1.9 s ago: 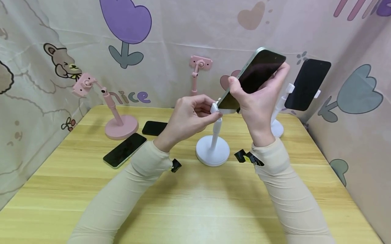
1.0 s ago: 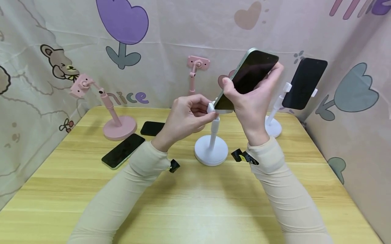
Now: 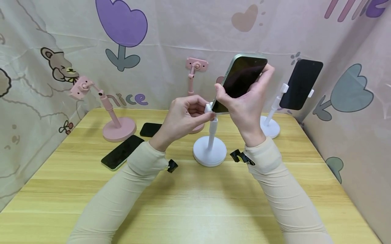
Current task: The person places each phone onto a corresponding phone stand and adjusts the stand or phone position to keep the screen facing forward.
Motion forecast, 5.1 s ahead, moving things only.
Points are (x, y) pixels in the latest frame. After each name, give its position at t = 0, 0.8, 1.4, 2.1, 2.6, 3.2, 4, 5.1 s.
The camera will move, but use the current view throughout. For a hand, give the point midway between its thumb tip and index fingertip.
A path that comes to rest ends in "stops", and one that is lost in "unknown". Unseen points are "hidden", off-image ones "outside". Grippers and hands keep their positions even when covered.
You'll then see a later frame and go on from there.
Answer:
phone with pale green edge: (239, 83) (240, 85) (238, 87) (233, 91) (229, 92) (224, 101) (221, 105) (219, 103)
left hand: (209, 114) (210, 114) (209, 114) (208, 114) (203, 112) (203, 113) (202, 112) (201, 107)
right hand: (230, 72) (231, 76) (229, 78) (224, 80) (232, 72) (224, 85) (234, 88) (209, 127)

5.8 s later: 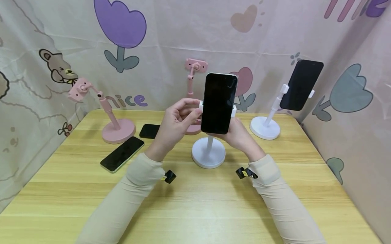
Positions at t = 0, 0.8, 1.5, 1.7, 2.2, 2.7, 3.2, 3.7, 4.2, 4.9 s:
phone with pale green edge: (219, 104) (219, 104) (225, 100) (227, 99) (234, 96) (241, 89) (244, 83) (246, 79) stops
white phone stand: (211, 137) (210, 138) (214, 135) (215, 134) (221, 130) (226, 123) (228, 117) (230, 113) stops
left hand: (197, 107) (187, 119) (180, 126) (180, 130) (179, 135) (177, 137) (178, 139) (177, 139) (175, 142) (177, 144)
right hand: (206, 127) (206, 128) (211, 123) (212, 122) (220, 118) (226, 113) (229, 109) (230, 105) (230, 104) (232, 107)

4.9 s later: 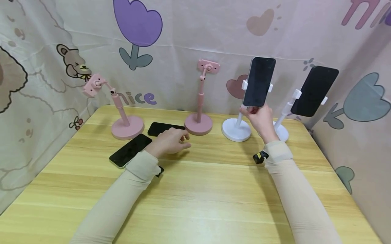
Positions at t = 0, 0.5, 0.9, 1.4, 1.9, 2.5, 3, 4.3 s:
pink phone stand: (201, 98) (201, 98) (201, 98) (201, 98) (201, 98) (201, 98) (201, 100) (203, 109)
left hand: (185, 143) (182, 144) (180, 144) (178, 144) stops
right hand: (242, 110) (236, 116) (225, 119) (213, 117) (204, 105) (196, 99) (198, 100) (198, 111)

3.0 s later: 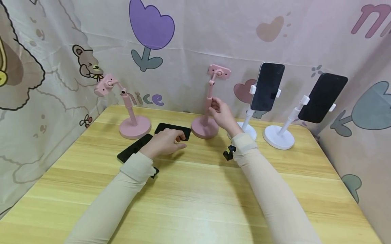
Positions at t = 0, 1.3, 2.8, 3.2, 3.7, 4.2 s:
pink phone stand: (209, 102) (211, 111) (220, 119) (223, 121) (225, 124) (224, 129)
right hand: (205, 102) (206, 113) (214, 123) (219, 122) (220, 125) (221, 129)

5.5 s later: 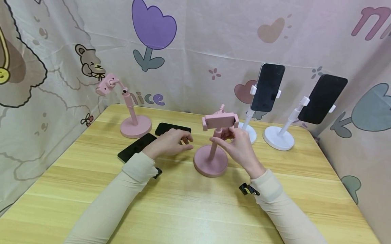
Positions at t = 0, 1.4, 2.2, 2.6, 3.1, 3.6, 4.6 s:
black phone: (173, 128) (173, 128) (173, 128) (173, 128) (173, 128) (173, 128) (165, 132)
left hand: (188, 146) (180, 138) (167, 124) (161, 124) (161, 128) (160, 130) (158, 132)
right hand: (211, 137) (209, 155) (206, 158) (203, 159) (194, 159) (175, 154) (163, 139)

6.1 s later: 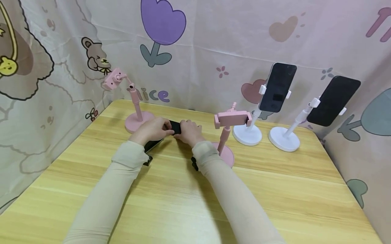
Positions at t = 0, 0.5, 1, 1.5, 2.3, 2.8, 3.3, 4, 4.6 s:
black phone: (175, 128) (177, 132) (180, 137) (181, 143) (179, 144) (179, 140) (179, 143) (180, 145) (182, 144)
left hand: (167, 132) (168, 134) (170, 135) (170, 135) (167, 129) (165, 122) (167, 120) (170, 119) (174, 121)
right hand: (173, 131) (175, 136) (178, 141) (178, 145) (172, 142) (171, 135) (171, 139) (171, 145) (172, 144)

